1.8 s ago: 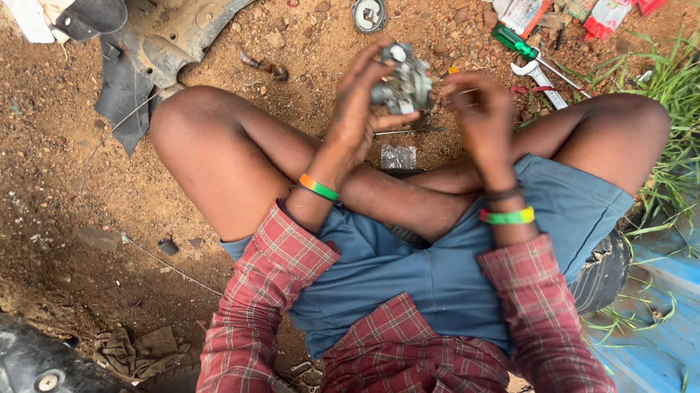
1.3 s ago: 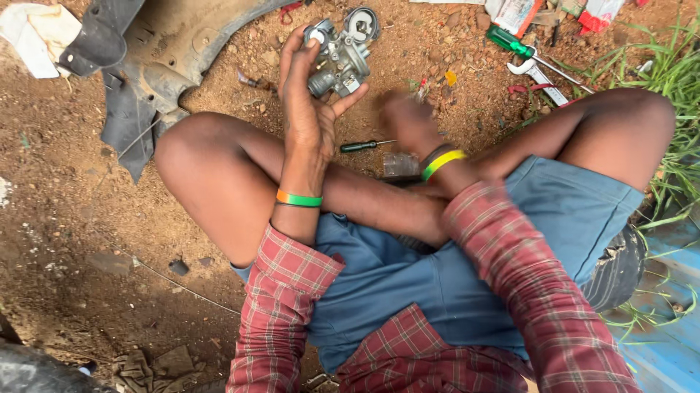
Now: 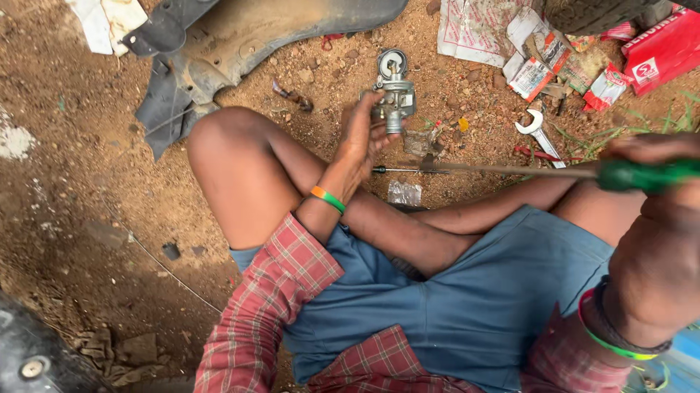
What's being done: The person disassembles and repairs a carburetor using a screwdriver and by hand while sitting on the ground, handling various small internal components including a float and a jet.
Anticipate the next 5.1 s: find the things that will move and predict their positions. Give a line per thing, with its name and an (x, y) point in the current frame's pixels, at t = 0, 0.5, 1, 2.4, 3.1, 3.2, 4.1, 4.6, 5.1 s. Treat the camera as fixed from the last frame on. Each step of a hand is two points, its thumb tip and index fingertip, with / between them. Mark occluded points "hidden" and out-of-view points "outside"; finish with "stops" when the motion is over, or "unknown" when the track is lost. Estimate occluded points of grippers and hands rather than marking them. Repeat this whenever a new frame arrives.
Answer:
metal carburetor body: (394, 104) (410, 121) (422, 133) (423, 136) (422, 136) (420, 137) (419, 139) stops
long green-handled screwdriver: (580, 172) (597, 178) (567, 140) (569, 124) (547, 117) (537, 104) (552, 140) (556, 145) (541, 163)
left hand: (378, 93)/(389, 99) (405, 103)/(393, 109) (419, 120)/(403, 119) (421, 118)/(408, 118) (416, 119)/(405, 122) (418, 119)/(406, 119) (418, 121)/(400, 121) stops
right hand: (619, 176)/(626, 163) outside outside/(662, 162) outside/(670, 156) (651, 187)/(633, 133) (650, 169)/(630, 110) (671, 149)/(655, 126) (676, 147)/(693, 100) (596, 188)/(686, 126)

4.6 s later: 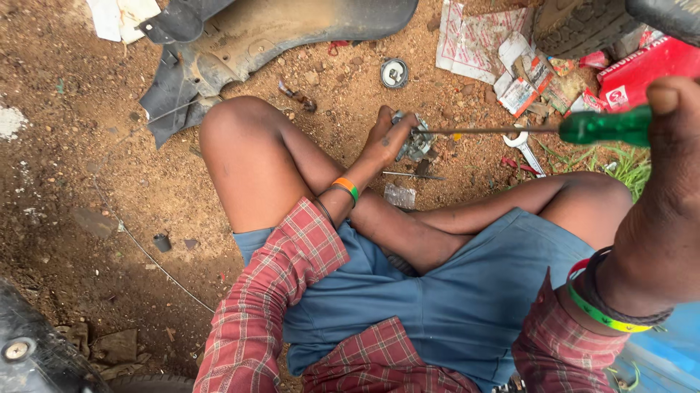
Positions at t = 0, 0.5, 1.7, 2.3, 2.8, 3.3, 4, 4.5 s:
metal carburetor body: (413, 138) (411, 139) (412, 148) (414, 194) (420, 205) stops
long green-handled screwdriver: (552, 129) (547, 129) (530, 165) (551, 202) (577, 206) (595, 218) (593, 213) (561, 240)
left hand: (415, 120)/(398, 122) (413, 121)/(397, 121) (419, 124)/(404, 126) (444, 168)/(430, 175) (449, 182)/(428, 198) (452, 186)/(439, 197) stops
right hand: (651, 128)/(663, 92) (592, 151)/(663, 97) (675, 204)/(621, 222) outside outside outside outside outside

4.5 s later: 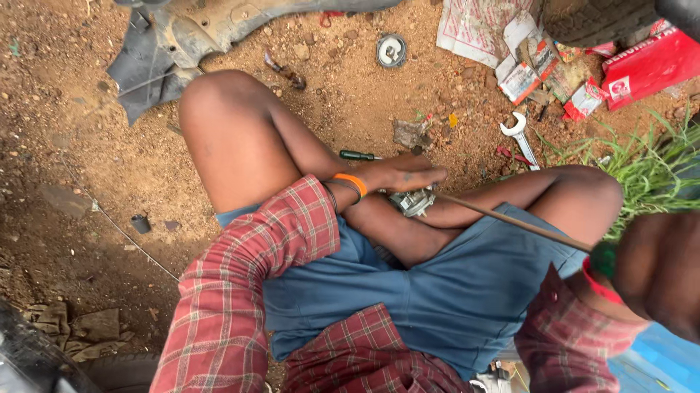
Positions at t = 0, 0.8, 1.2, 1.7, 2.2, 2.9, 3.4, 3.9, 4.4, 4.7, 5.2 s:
metal carburetor body: (412, 198) (409, 192) (416, 187) (408, 182) (400, 151) (393, 148) (422, 147) (428, 101) (426, 127) (429, 134) (438, 139)
long green-handled screwdriver: (552, 236) (577, 240) (590, 243) (551, 302) (529, 271) (493, 267) (501, 279) (521, 134) (487, 132) (467, 115) (467, 115)
left hand: (443, 175)/(433, 181) (448, 160)/(429, 176) (455, 167)/(436, 179) (444, 169)/(433, 174) (421, 131)/(408, 138) (407, 123)/(395, 133) (421, 107)/(421, 123) (411, 49)/(441, 72) (423, 80)/(452, 86) (435, 91)/(451, 112) (432, 93)/(450, 114)

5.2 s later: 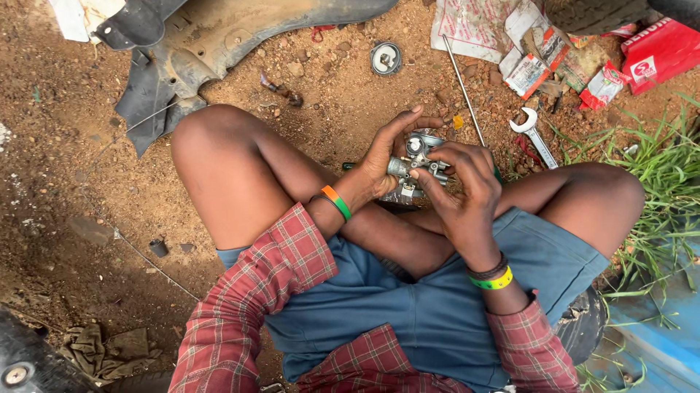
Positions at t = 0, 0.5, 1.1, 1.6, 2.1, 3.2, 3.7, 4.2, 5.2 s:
metal carburetor body: (418, 163) (418, 149) (384, 106) (388, 121) (372, 121) (358, 92) stops
white plastic carburetor float: (384, 59) (384, 59) (384, 59) (384, 59) (384, 59) (384, 59) (364, 51) (364, 52) (335, 70)
left hand: (414, 109)/(439, 126) (416, 117)/(417, 136) (373, 71)/(398, 87) (386, 85)/(392, 107) (335, 74)/(337, 85) (345, 79)/(344, 82) (345, 71)/(348, 73) (346, 74)/(351, 74) (359, 76)/(354, 79)
right hand: (413, 173)/(432, 156) (421, 151)/(437, 146) (427, 133)/(431, 125) (376, 146)/(407, 81) (368, 146)/(385, 96) (392, 83)/(390, 76) (373, 74)/(375, 61) (377, 75)/(378, 63) (391, 81)/(382, 68)

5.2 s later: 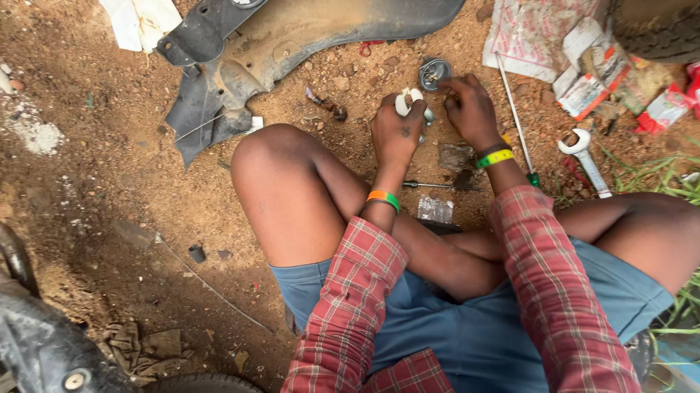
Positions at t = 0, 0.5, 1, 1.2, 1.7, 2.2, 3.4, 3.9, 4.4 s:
white plastic carburetor float: (408, 102) (407, 94) (409, 93) (412, 92) (413, 92) (413, 92) (462, 118) (507, 151) (509, 155)
left hand: (422, 100)/(414, 101) (419, 94)/(410, 92) (422, 95)/(412, 91) (423, 94)/(412, 90) (425, 94)/(413, 89) (426, 93)/(416, 87) (469, 134)/(451, 96) (492, 166)/(503, 129) (478, 151)/(500, 137)
right hand: (448, 101)/(440, 87) (435, 93)/(431, 80) (438, 97)/(435, 82) (436, 100)/(433, 83) (439, 97)/(435, 81) (437, 95)/(436, 81) (506, 141)/(503, 132) (530, 147)/(524, 135) (528, 154)/(531, 142)

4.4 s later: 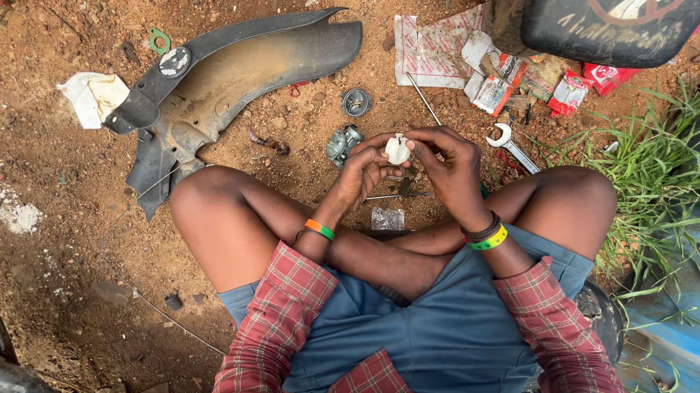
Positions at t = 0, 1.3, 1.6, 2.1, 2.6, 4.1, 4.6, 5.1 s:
white plastic carburetor float: (397, 150) (396, 148) (395, 151) (393, 151) (393, 153) (314, 111) stops
left hand: (383, 153)/(403, 138) (391, 170)/(390, 126) (389, 174)/(389, 128) (388, 175)/(390, 128) (394, 172)/(388, 129) (326, 127)/(304, 94) stops
right hand: (411, 145)/(410, 134) (418, 150)/(408, 139) (418, 153)/(410, 142) (416, 154)/(405, 144) (409, 162)/(399, 143) (360, 121)/(354, 105) stops

